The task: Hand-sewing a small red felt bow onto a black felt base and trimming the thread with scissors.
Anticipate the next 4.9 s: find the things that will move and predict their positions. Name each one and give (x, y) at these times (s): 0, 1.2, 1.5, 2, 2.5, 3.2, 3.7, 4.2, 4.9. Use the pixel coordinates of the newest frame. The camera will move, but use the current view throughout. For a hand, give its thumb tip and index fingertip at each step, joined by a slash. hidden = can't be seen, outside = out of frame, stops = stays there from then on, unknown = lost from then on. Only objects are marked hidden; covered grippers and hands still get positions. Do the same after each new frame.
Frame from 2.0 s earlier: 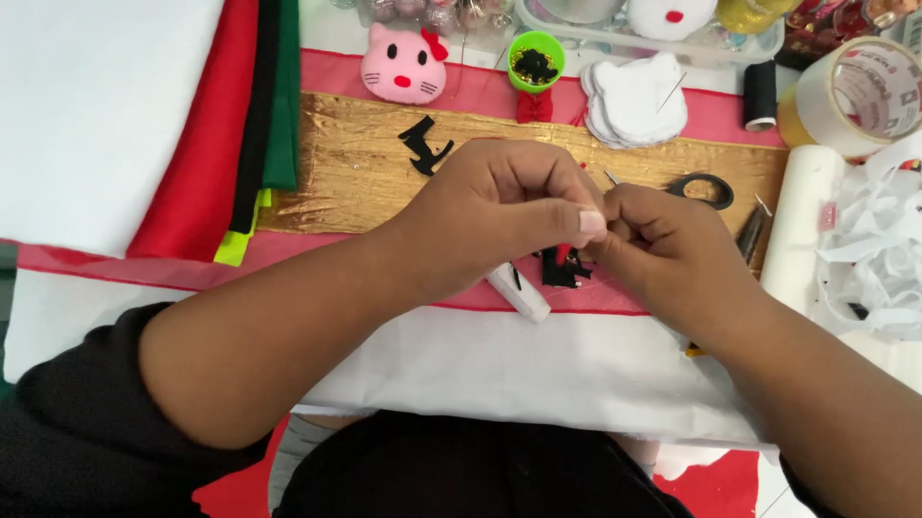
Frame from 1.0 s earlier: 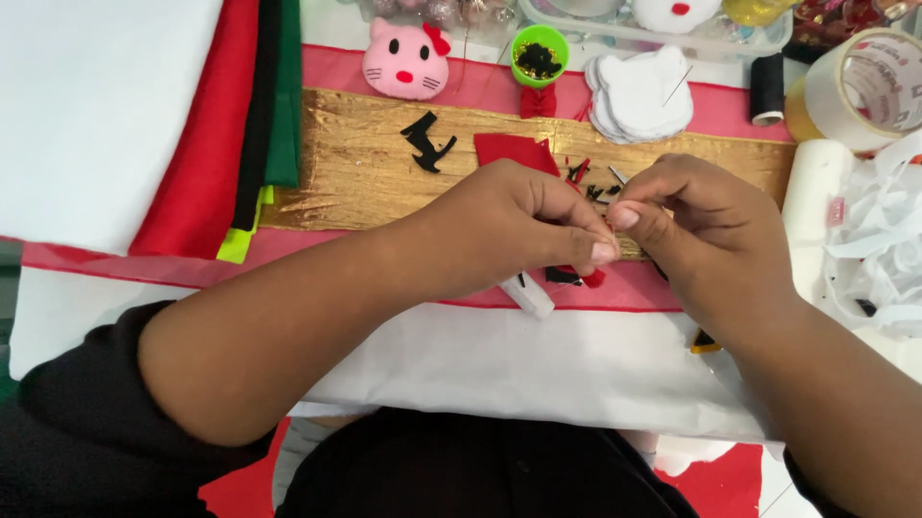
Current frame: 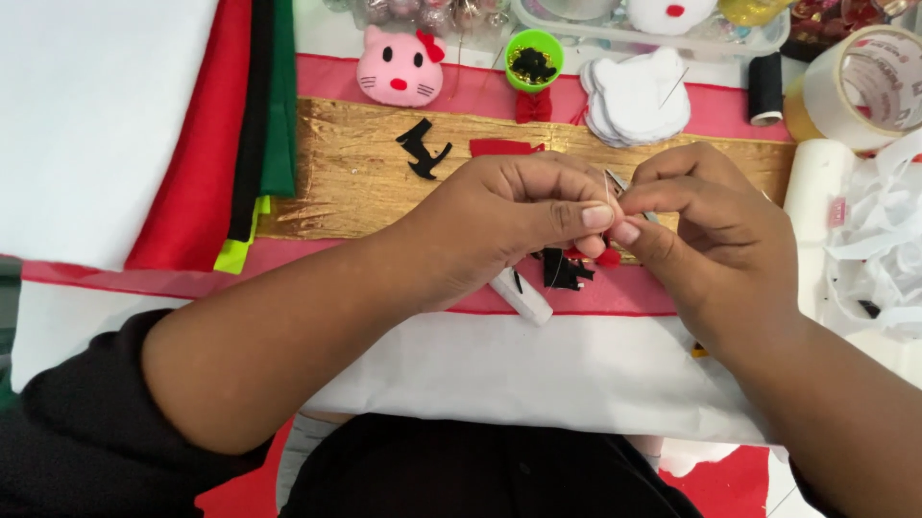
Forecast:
small red felt bow: (604, 256) (585, 238) (580, 246) (580, 253) (579, 260) (581, 239) hidden hidden (594, 234)
thin white thread: (608, 194) (596, 193) (598, 199) (608, 205) (587, 213) (587, 202) hidden hidden (601, 205)
left hand: (608, 214)/(613, 238) (589, 205)/(595, 217) (582, 211)/(593, 229) (586, 222)/(598, 229) (572, 224)/(612, 197) (558, 222)/(609, 187) (575, 219)/(635, 211) (578, 219)/(631, 217) (576, 223)/(621, 181)
right hand: (616, 223)/(618, 220) (611, 223)/(598, 218) (591, 226)/(597, 224) (586, 235)/(594, 219) (583, 245)/(575, 247) (587, 227)/(595, 236) (604, 211)/(614, 213) (604, 207)/(607, 219) (607, 212)/(608, 211)

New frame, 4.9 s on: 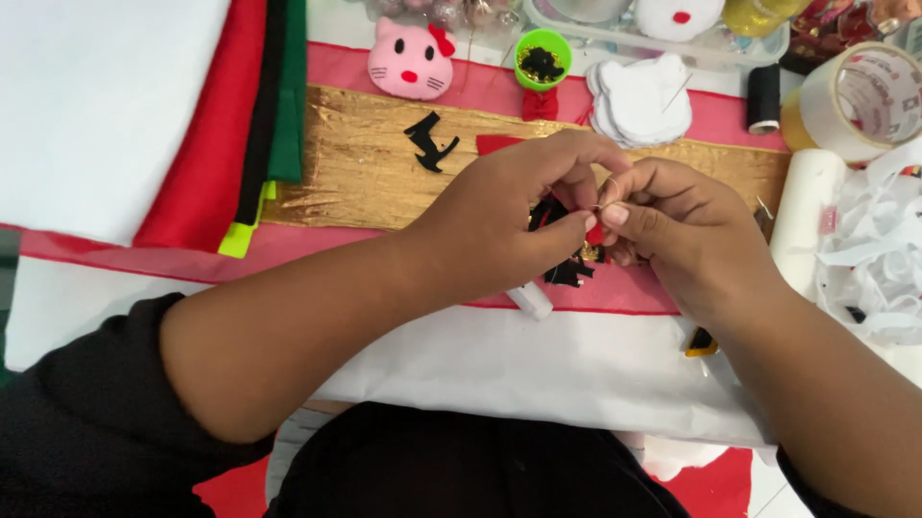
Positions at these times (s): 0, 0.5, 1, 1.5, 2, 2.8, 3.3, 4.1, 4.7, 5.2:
small red felt bow: (595, 232) (593, 227) (622, 224) (613, 228) (606, 226) (626, 189) (592, 194) (583, 191) (563, 191) (576, 167)
thin white thread: (602, 204) (600, 196) (630, 190) (629, 194) (613, 206) (618, 200) (604, 179) (587, 207) (557, 236) (557, 236)
left hand: (579, 219)/(624, 180) (578, 210)/(612, 170) (604, 223)/(610, 189) (611, 211)/(623, 207) (598, 200)/(611, 215) (584, 208)/(588, 222) (575, 181)/(578, 194) (579, 163)/(580, 169) (570, 166)/(576, 155) (572, 178)/(575, 142)
right hand: (607, 212)/(608, 211) (604, 211)/(607, 213) (633, 203)/(641, 202) (629, 210)/(641, 205) (625, 209)/(635, 204) (649, 174)/(655, 174) (629, 174)/(624, 162) (601, 208)/(613, 202) (681, 219)/(690, 195) (677, 257)/(667, 207)

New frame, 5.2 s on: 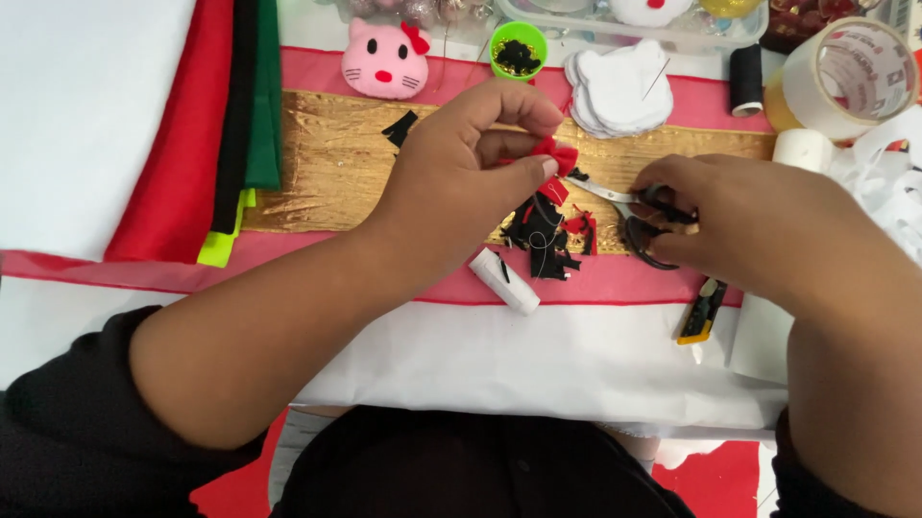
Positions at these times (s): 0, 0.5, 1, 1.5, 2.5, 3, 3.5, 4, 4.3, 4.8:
small red felt bow: (556, 155) (574, 155) (581, 154) (580, 158) (580, 155) (581, 164) (580, 168) (575, 149) (579, 156) (584, 166)
black-handled scissors: (628, 200) (719, 187) (675, 179) (665, 179) (696, 202) (670, 192) (667, 191) (679, 228) (669, 228) (659, 236)
left hand: (553, 167)/(554, 131) (560, 153)/(579, 118) (551, 153)/(562, 157) (561, 154)/(563, 144) (560, 149)/(573, 137) (558, 156)/(573, 150) (556, 158)/(576, 154) (543, 138)/(568, 135) (547, 143)/(573, 144) (551, 152)/(577, 154)
right hand: (667, 243)/(656, 193) (724, 254)/(689, 169) (708, 227)/(678, 162) (701, 219)/(671, 163) (697, 272)/(668, 196) (711, 234)/(684, 172) (701, 228)/(680, 172) (694, 286)/(662, 247) (701, 283)/(658, 258) (683, 286)/(651, 262)

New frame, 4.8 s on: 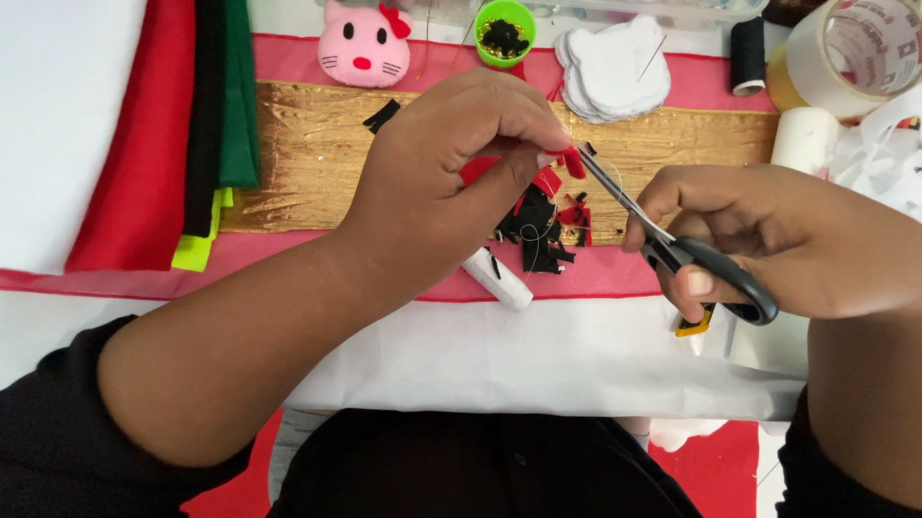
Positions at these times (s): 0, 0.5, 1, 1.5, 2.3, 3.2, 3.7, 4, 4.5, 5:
small red felt bow: (569, 158) (571, 158) (569, 158) (561, 150) (588, 167) (589, 183) (573, 195) (570, 165) (578, 192) (581, 180)
black-handled scissors: (651, 230) (650, 230) (662, 209) (607, 192) (590, 192) stops
left hand: (533, 144)/(561, 146) (532, 143)/(562, 146) (531, 146)/(562, 147) (544, 156)/(551, 128) (550, 159)/(562, 155) (558, 206)/(586, 152) (557, 195)/(577, 176) (560, 170)/(549, 161) (560, 186)/(577, 180) (567, 194)/(573, 165)
right hand: (678, 282)/(645, 255) (666, 282)/(645, 247) (662, 254)/(650, 225) (632, 230)/(629, 172) (607, 176)/(605, 183) (615, 164)/(618, 169) (599, 174)/(595, 189) (582, 186)/(586, 180) (594, 200)/(595, 198) (595, 186)/(596, 173)

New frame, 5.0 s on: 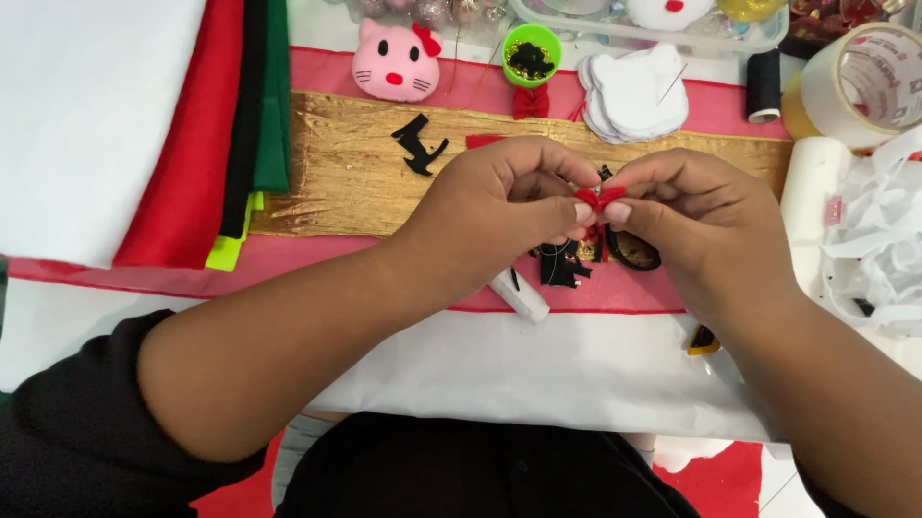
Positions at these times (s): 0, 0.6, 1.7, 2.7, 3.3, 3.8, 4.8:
small red felt bow: (599, 201) (591, 213) (597, 247) (617, 222) (612, 208) (609, 207) (614, 241)
left hand: (587, 214)/(593, 186) (575, 215)/(578, 205) (578, 242)/(594, 251) (599, 216)/(610, 217) (599, 215)/(603, 191) (587, 222)/(607, 182) (605, 246)/(616, 243)
right hand: (612, 207)/(614, 195) (608, 213)/(602, 208) (619, 242)/(608, 249) (642, 203)/(619, 199) (606, 219)/(625, 201) (616, 211)/(623, 198) (628, 232)/(634, 234)

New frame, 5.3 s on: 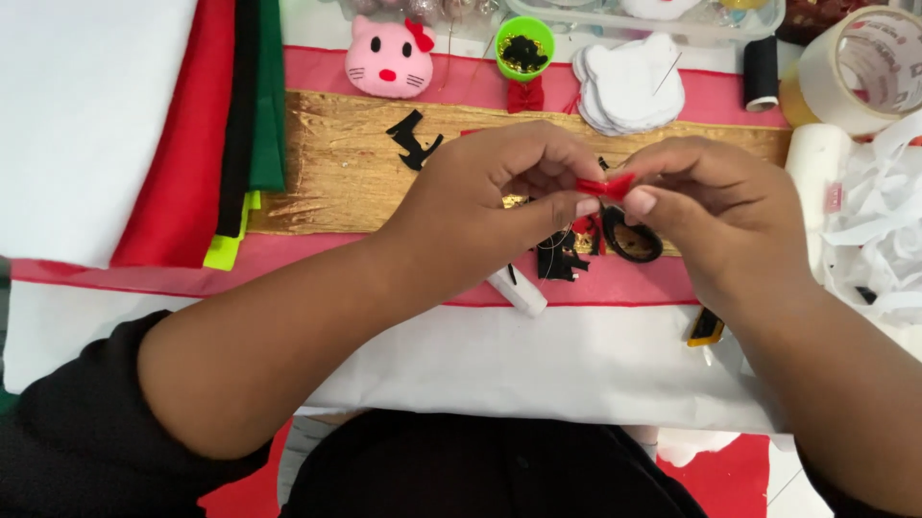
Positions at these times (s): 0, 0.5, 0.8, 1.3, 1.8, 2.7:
small red felt bow: (605, 187) (597, 198) (585, 190) (578, 195) (562, 140) hidden
left hand: (587, 202)/(598, 184) (570, 194)/(588, 162) (556, 185)/(580, 157) (549, 186)/(575, 154) (448, 94)/(479, 46) (469, 116)/(493, 67)
right hand: (629, 194)/(622, 185) (617, 185)/(615, 209) (635, 168)/(604, 171) (605, 191)/(604, 187) (588, 129)/(584, 124) (560, 97)/(549, 95)

